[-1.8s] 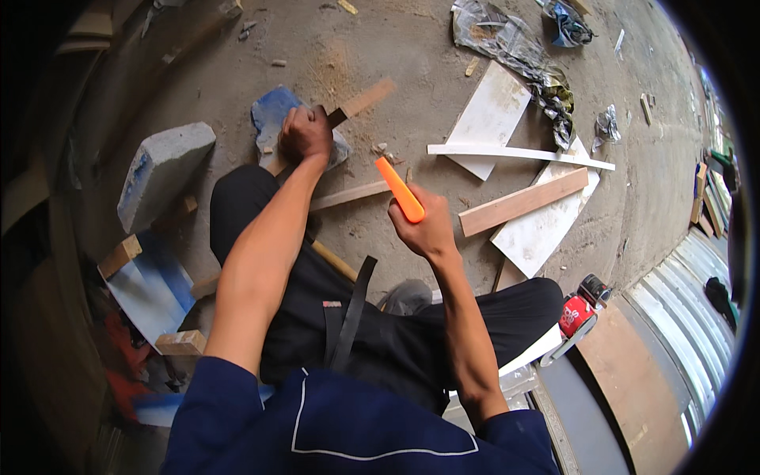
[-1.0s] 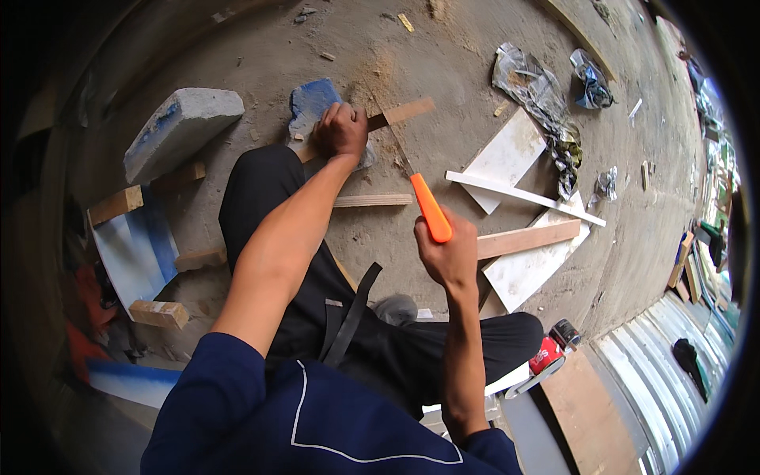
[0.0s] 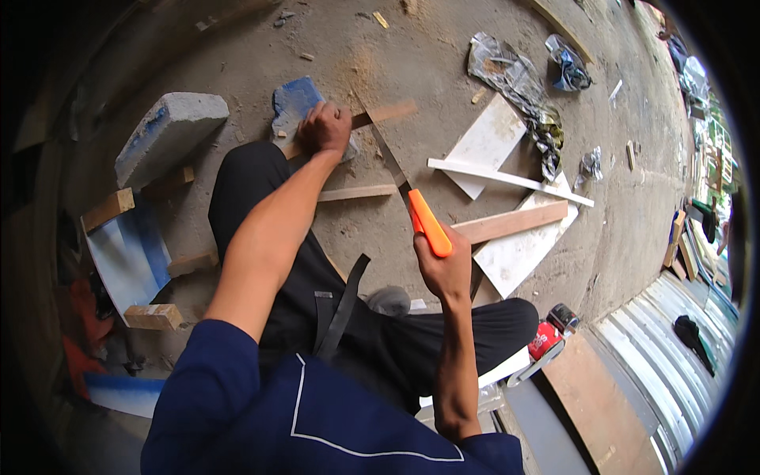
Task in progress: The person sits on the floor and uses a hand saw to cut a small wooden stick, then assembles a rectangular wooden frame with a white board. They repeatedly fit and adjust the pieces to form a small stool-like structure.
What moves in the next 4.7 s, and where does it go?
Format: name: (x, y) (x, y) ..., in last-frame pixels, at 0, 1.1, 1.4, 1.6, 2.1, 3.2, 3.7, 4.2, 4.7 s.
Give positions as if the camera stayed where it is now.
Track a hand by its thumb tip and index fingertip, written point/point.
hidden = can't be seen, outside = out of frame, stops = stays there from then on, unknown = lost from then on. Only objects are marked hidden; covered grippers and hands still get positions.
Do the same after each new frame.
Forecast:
hand saw with orange handle: (401, 182) (396, 196) (398, 195) (391, 175) (448, 167) (420, 137) (409, 136) stops
flat wooden stick: (341, 127) (337, 128) (315, 143) (319, 135) (320, 129) (313, 201) (278, 240) (252, 316) (236, 338)
left hand: (338, 114)/(333, 122) (334, 107)/(328, 119) (333, 106)/(326, 119) (333, 105)/(327, 117) (358, 112)/(343, 101) (355, 113)/(361, 124) (297, 182)/(299, 208) (253, 247)/(263, 249) (235, 259)/(244, 266)
right hand: (413, 243)/(419, 246) (403, 252)/(408, 252) (409, 254)/(413, 253) (390, 220)/(396, 220) (441, 218)/(450, 214) (401, 183)/(407, 168) (335, 175)/(329, 155) (262, 245)/(259, 241) (239, 261)/(239, 253)

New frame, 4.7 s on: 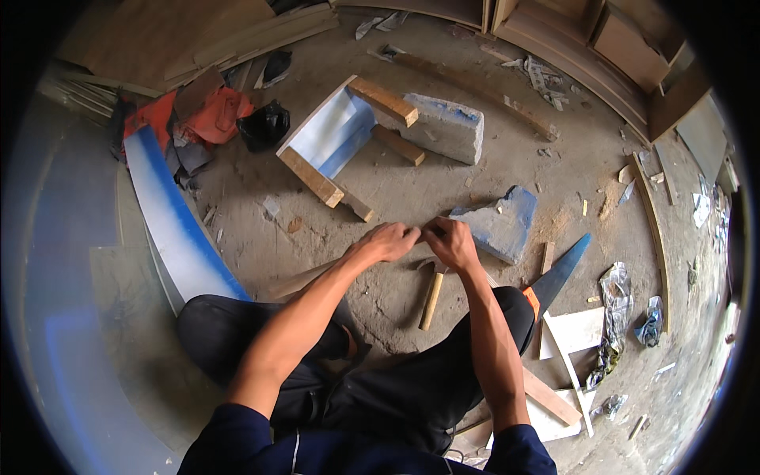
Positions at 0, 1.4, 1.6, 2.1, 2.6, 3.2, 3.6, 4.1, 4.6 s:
flat wooden stick: (338, 264) (417, 256) (426, 257) (483, 247) (482, 238) (473, 183) (434, 234) (434, 186) (451, 223)
small wooden stool with white top: (337, 140) (337, 140) (337, 140) (337, 140) (337, 140) (337, 140) (337, 140) (344, 137) (335, 156)
left hand: (413, 228)/(399, 240) (409, 184)/(423, 205) (421, 184)/(441, 202) (477, 175)/(479, 162) (470, 175)/(470, 169) (451, 152)/(451, 163) (370, 94)/(364, 95) (319, 134)/(307, 134) (305, 147)/(302, 135)
right hand: (428, 232)/(428, 229) (421, 245)/(425, 237) (429, 238)/(436, 227) (493, 221)/(495, 217) (488, 225)/(495, 218) (481, 190)/(480, 180) (432, 195)/(439, 200) (426, 131)/(437, 146) (435, 177)/(446, 188)

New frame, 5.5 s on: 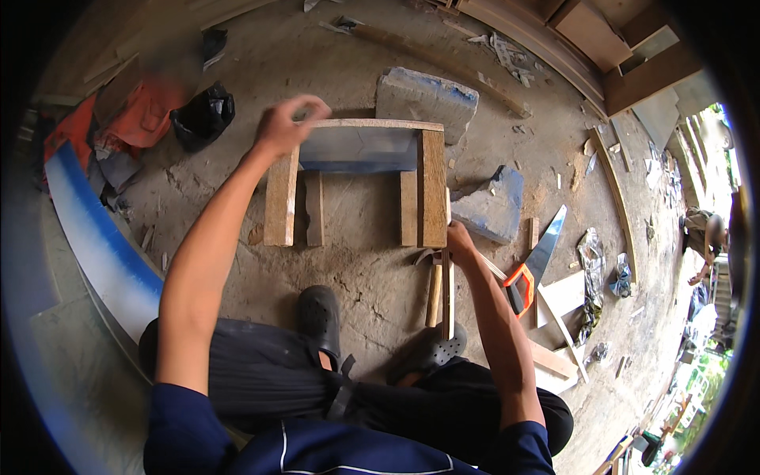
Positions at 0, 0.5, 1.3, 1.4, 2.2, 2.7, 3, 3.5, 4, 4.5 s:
flat wooden stick: (449, 261) (413, 243) (412, 240) (408, 238) (391, 227) (345, 254) (362, 270) (361, 281) (356, 294) (352, 281)
left hand: (312, 110)/(310, 101) (329, 246)/(301, 215) (311, 239)/(297, 208) (291, 203)/(284, 188) (264, 131)/(299, 138) (259, 147)/(293, 143) (267, 180)/(288, 166) (291, 185)/(292, 164) (292, 184)/(299, 173) (255, 162)/(272, 146)
right hand: (431, 223)/(432, 233) (393, 248)/(413, 226) (402, 247)/(424, 220) (400, 247)/(423, 221) (377, 232)/(392, 219) (330, 258)/(343, 240) (341, 244)/(349, 250) (342, 254)/(345, 255) (331, 258)/(338, 259) (329, 256)/(339, 254)

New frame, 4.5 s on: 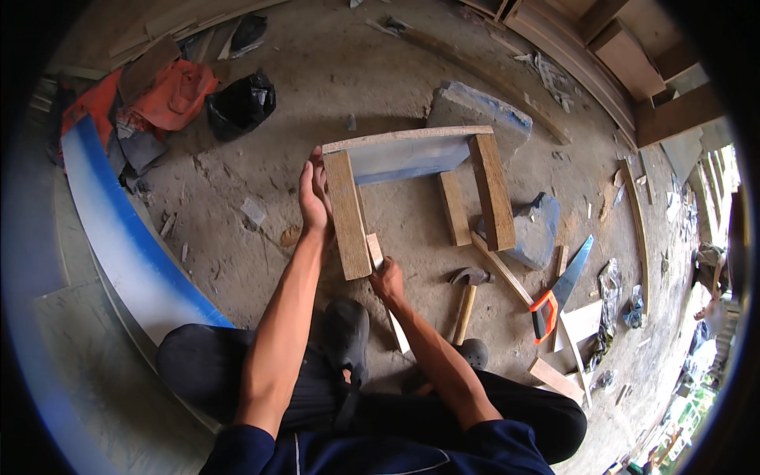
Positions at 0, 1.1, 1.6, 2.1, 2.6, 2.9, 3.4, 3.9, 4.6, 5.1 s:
flat wooden stick: (388, 293) (407, 283) (404, 289) stops
small wooden stool with white top: (412, 169) (417, 170) (421, 183) (422, 181) (406, 127) (382, 118) (369, 111) (378, 109) (415, 89) (395, 115)
left hand: (308, 163)/(325, 148) (308, 145)/(346, 156) (333, 162)/(362, 181) (362, 154)/(391, 164) (360, 84)/(411, 91) (425, 114)/(452, 102) (481, 161)/(483, 137) (496, 160)/(492, 139) (382, 144)/(398, 150) (333, 162)/(347, 163)
right hand: (367, 266)/(376, 265) (391, 258)/(405, 254) (391, 208)/(391, 209) (419, 145)/(408, 182) (471, 81)/(446, 105) (487, 80)/(451, 99) (501, 96)/(459, 99) (505, 107)/(464, 104) (446, 129)/(420, 133) (372, 166)/(360, 168)

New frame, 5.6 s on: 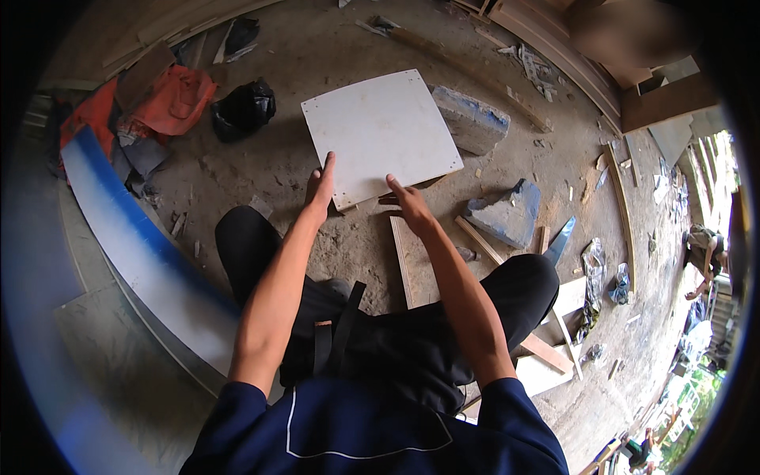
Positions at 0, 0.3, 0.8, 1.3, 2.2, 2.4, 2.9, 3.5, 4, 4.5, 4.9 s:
claw hammer with wooden handle: (465, 259) (465, 259) (457, 279) (465, 272) (361, 242) (369, 247) (367, 242) (442, 248) (448, 262) stops
left hand: (332, 156)/(332, 170) (337, 158)/(328, 168) (331, 158)/(323, 166) (334, 179)/(318, 170) (344, 179)/(345, 184) (345, 178)/(345, 180) (343, 179)/(343, 181) (342, 170)/(335, 175) (337, 169)/(331, 174) (320, 143)/(326, 148) (267, 135)/(305, 149)
right hand: (387, 179)/(382, 190) (388, 177)/(388, 194) (437, 253)/(457, 261) (453, 262)/(463, 265) (360, 226)/(375, 235) (367, 226)/(384, 240) (366, 228)/(379, 237) (439, 250)/(444, 246) (442, 260)/(450, 254) (443, 150)/(452, 142) (439, 127)/(448, 127)

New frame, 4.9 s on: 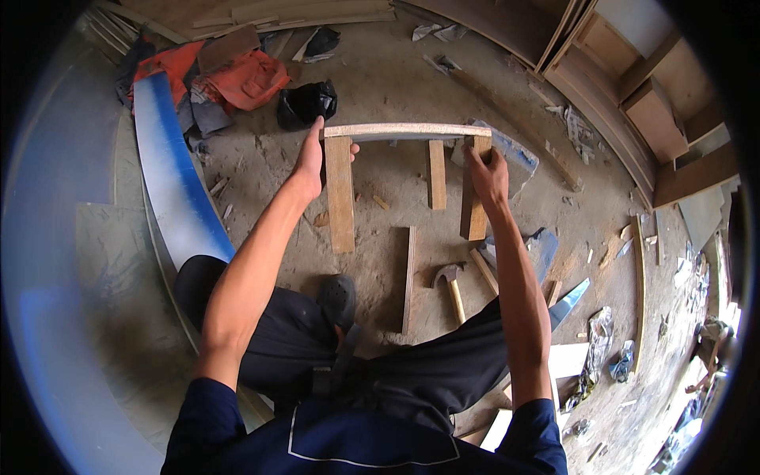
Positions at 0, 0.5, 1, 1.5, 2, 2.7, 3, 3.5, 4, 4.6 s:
small wooden stool with white top: (406, 145) (403, 161) (399, 171) stops
left hand: (322, 117)/(349, 139) (326, 134)/(350, 159) (348, 155)/(355, 168) (344, 156)/(352, 171) (340, 158)/(334, 165) (440, 161)/(445, 143) (438, 161)/(445, 143) (437, 158)/(446, 140) (444, 161)/(449, 140) (388, 160)/(388, 146)
right hand: (467, 150)/(477, 155) (456, 161)/(467, 165) (458, 161)/(458, 165) (476, 182)/(455, 193) (465, 182)/(469, 189) (453, 210)/(477, 177) (458, 211)/(477, 176) (449, 221)/(480, 189) (458, 225)/(479, 200) (444, 199)/(460, 194)

